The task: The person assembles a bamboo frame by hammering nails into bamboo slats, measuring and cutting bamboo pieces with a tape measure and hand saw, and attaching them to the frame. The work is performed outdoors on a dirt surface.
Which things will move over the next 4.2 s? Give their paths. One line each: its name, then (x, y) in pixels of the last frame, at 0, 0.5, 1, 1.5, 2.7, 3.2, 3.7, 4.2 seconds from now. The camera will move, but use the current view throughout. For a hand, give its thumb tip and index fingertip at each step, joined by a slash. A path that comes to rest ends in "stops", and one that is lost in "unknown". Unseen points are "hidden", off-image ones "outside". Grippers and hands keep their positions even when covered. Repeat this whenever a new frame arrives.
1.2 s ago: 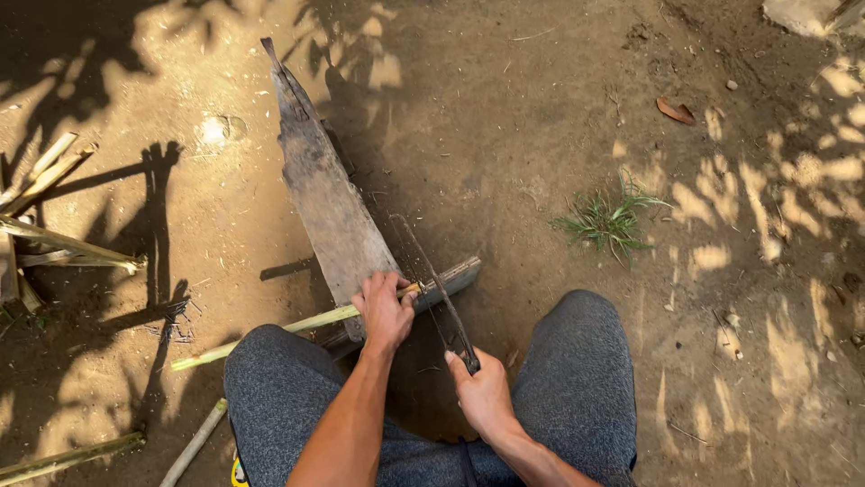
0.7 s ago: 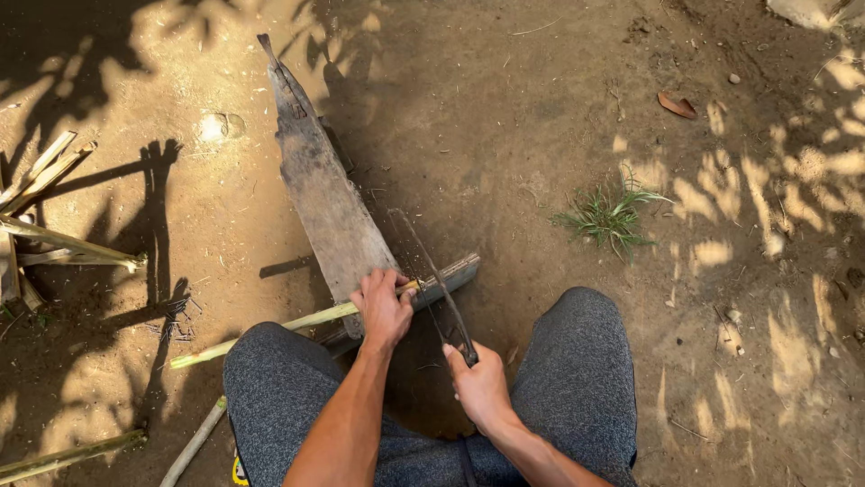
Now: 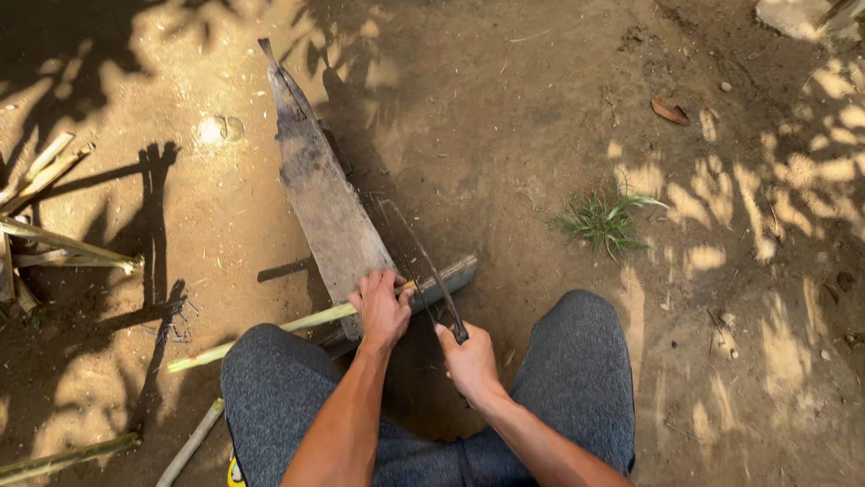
hacksaw with dark handle: (428, 268) (427, 273) (426, 271) (429, 274) (422, 262) (438, 283) (438, 281) (436, 274)
right hand: (438, 329)/(442, 348) (442, 336)/(450, 357) (441, 336)/(446, 355) (441, 340)/(446, 360) (435, 324)/(443, 344) (451, 342)/(456, 357) (450, 342)/(458, 356) (451, 335)/(459, 349)

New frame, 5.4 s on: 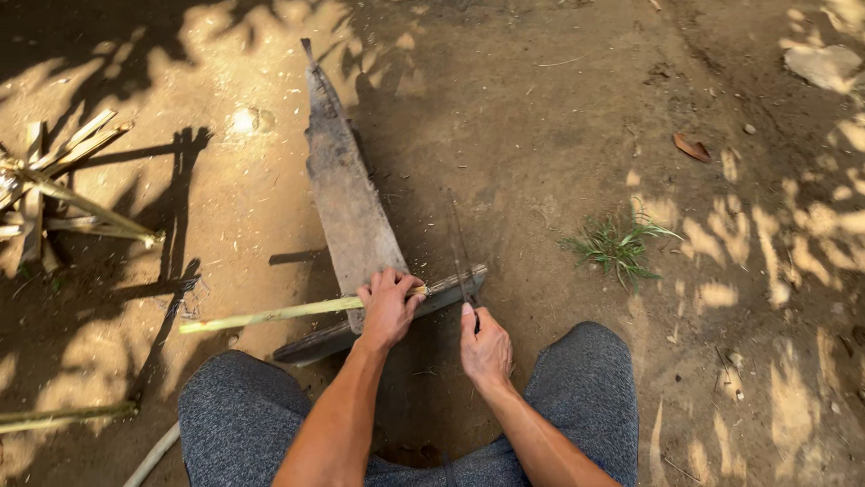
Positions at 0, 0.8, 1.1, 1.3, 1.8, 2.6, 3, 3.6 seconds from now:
pale green bamboo stick: (303, 310) (313, 297) (323, 293) (334, 312) (273, 375) (241, 379) (229, 372) (203, 384)
hacksaw with dark handle: (462, 264) (511, 272) (504, 288) (520, 287) stops
left hand: (423, 299)/(420, 287) (416, 320)/(427, 305) (409, 340)/(424, 315) (393, 351)/(398, 323) (293, 433)/(276, 429) (268, 464)/(271, 468) (260, 456)/(268, 447) (246, 466)/(246, 459)
right hand: (465, 306)/(469, 323) (480, 312)/(497, 312) (469, 345)/(482, 333) (442, 345)/(452, 337) (377, 396)/(377, 403) (280, 441)/(287, 417) (280, 431)/(296, 418) (281, 427)/(294, 415)

